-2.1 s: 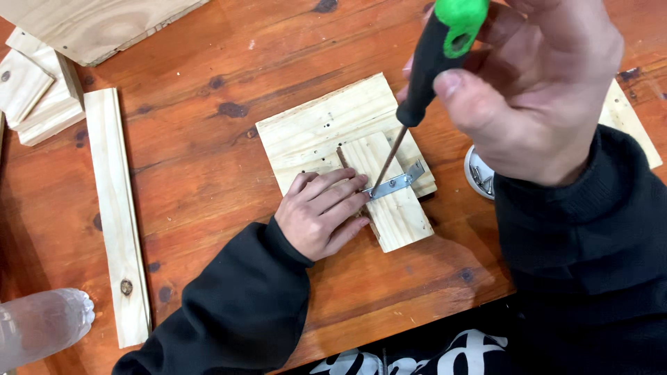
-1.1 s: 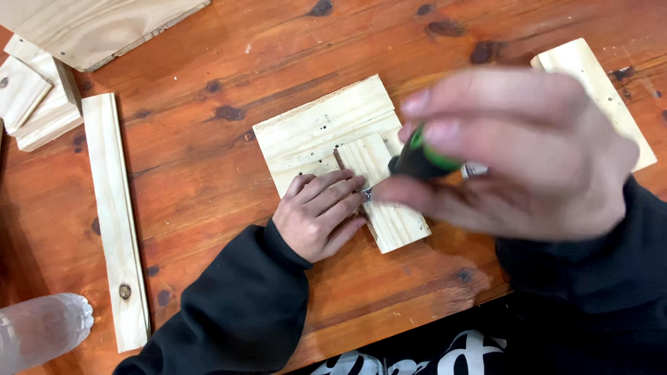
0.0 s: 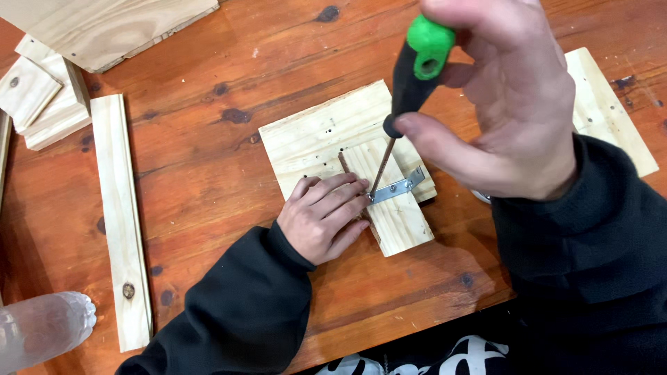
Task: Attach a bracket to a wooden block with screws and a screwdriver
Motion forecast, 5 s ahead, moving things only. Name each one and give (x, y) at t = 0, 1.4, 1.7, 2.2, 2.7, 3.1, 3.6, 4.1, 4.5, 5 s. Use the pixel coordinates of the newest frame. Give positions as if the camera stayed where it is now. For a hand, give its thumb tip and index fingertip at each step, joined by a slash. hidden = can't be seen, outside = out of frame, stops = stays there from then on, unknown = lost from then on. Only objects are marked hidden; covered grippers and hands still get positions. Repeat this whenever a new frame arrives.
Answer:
green and black screwdriver: (406, 96) (405, 123) (408, 121) (405, 131) (415, 127) (408, 125) (409, 113) (409, 106) (409, 119) (411, 124)
right hand: (398, 114)/(436, 16) (405, 137)/(474, 51) (393, 141)/(465, 55) (421, 146)/(476, 52) (400, 139)/(493, 59) (415, 137)/(472, 55) (399, 120)/(476, 44) (408, 116)/(470, 30) (417, 129)/(464, 40) (403, 136)/(456, 50)

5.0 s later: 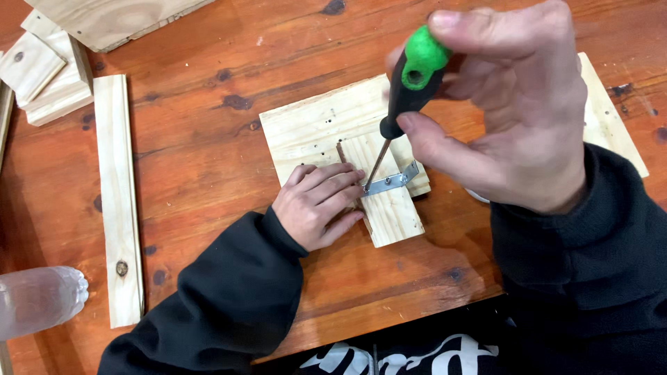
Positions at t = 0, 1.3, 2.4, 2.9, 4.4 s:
green and black screwdriver: (403, 104) (524, 167) (438, 223) stops
small wooden block: (380, 189) (383, 190) (368, 183) (369, 212) (401, 122)
metal angle bracket: (394, 181) (398, 182) (356, 173) (334, 170) (391, 141)
square wooden board with holes: (336, 140) (336, 140) (336, 140) (336, 140) (344, 157)
left hand: (364, 209)/(365, 190) (378, 239)/(376, 185) (366, 222)/(349, 185) (380, 246)/(362, 202) (343, 197)/(318, 147)
right hand: (397, 122)/(451, 36) (525, 181)/(568, 177) (401, 220)/(402, 207) (369, 229)/(357, 183) (414, 126)/(417, 65)

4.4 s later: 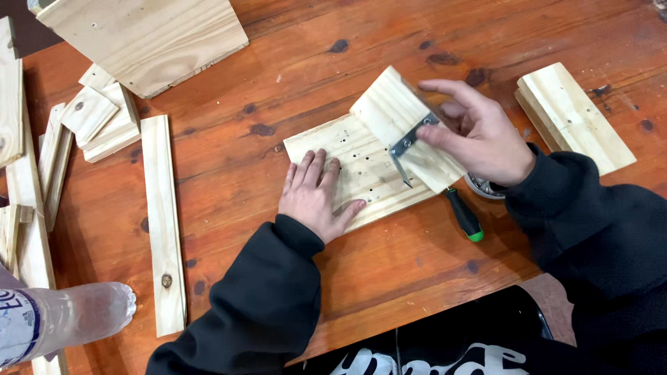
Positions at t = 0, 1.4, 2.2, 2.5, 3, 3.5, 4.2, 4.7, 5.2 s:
small wooden block: (409, 130) (348, 168) (347, 166) (347, 164) (347, 163) (346, 164) (347, 163) (359, 157) (359, 157)
metal angle bracket: (401, 147) (364, 186) (364, 185) stops
square wooden board with holes: (361, 169) (380, 215) stops
left hand: (362, 204)/(336, 162) (379, 252)/(363, 205) (379, 253)/(365, 203) (380, 252)/(366, 201) (379, 252)/(365, 201) (381, 251)/(366, 202) (382, 250)/(367, 202) (390, 244)/(372, 200) (392, 245)/(374, 200)
right hand: (420, 132)/(417, 83) (362, 165)/(350, 150) (364, 164)/(349, 149) (362, 163)/(348, 146) (362, 162)/(346, 145) (360, 165)/(351, 146) (373, 181)/(347, 137) (486, 177)/(479, 166) (472, 181)/(472, 179)

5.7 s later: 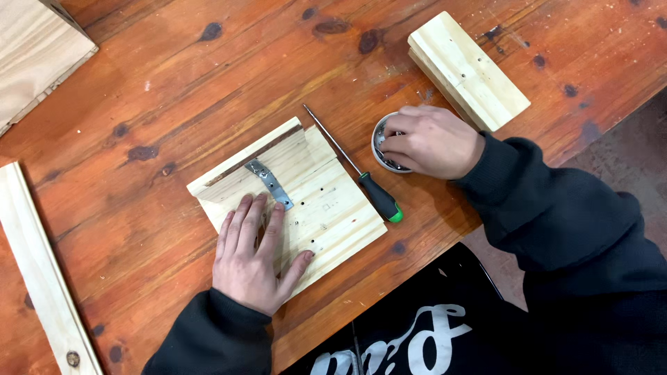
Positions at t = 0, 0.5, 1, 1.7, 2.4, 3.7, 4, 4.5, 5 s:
green and black screwdriver: (362, 175) (362, 175) (362, 175) (362, 175) (362, 175) (362, 175) (351, 180) (363, 163) (240, 168)
right hand: (385, 153)/(388, 150) (400, 150)/(393, 149) (394, 153)/(379, 150) (297, 199)/(286, 200) (280, 204)/(284, 198) (404, 188)/(370, 191) (397, 212)/(375, 212) (446, 170)/(460, 107) (316, 134)/(284, 68)

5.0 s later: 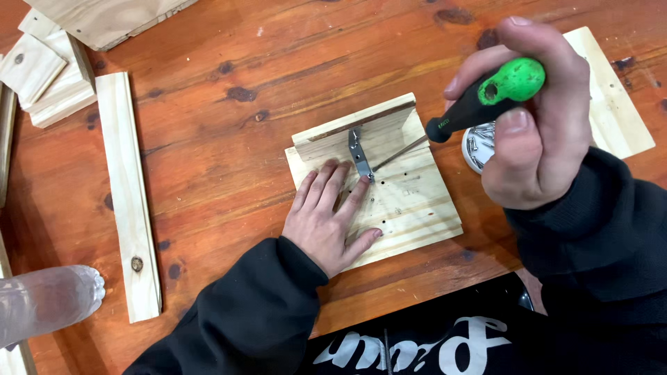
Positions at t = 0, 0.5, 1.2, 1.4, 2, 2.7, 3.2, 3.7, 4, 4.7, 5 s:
green and black screwdriver: (459, 117) (445, 121) (406, 111) (411, 127) (395, 118) (401, 125) (388, 133) (387, 132) (388, 131) (387, 127) (392, 120)
right hand: (513, 107)/(505, 31) (500, 102)/(480, 35) (413, 125)/(448, 62) (385, 158)/(434, 95) (367, 138)/(407, 79) (369, 145)/(429, 84) (385, 145)/(419, 96) (388, 141)/(420, 92) (387, 141)/(417, 93) (368, 142)/(404, 85) (366, 135)/(419, 78)

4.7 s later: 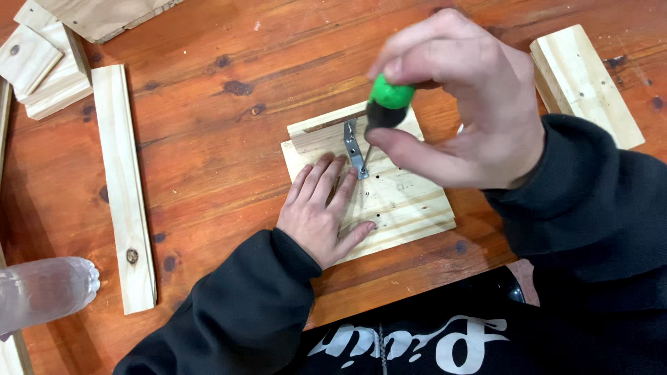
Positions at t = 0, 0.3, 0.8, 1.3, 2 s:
green and black screwdriver: (381, 117) (386, 110) (381, 92) (363, 121) (566, 105)
right hand: (362, 130)/(397, 72) (360, 124)/(412, 66) (366, 103)/(400, 39) (338, 137)/(375, 87) (542, 113)/outside

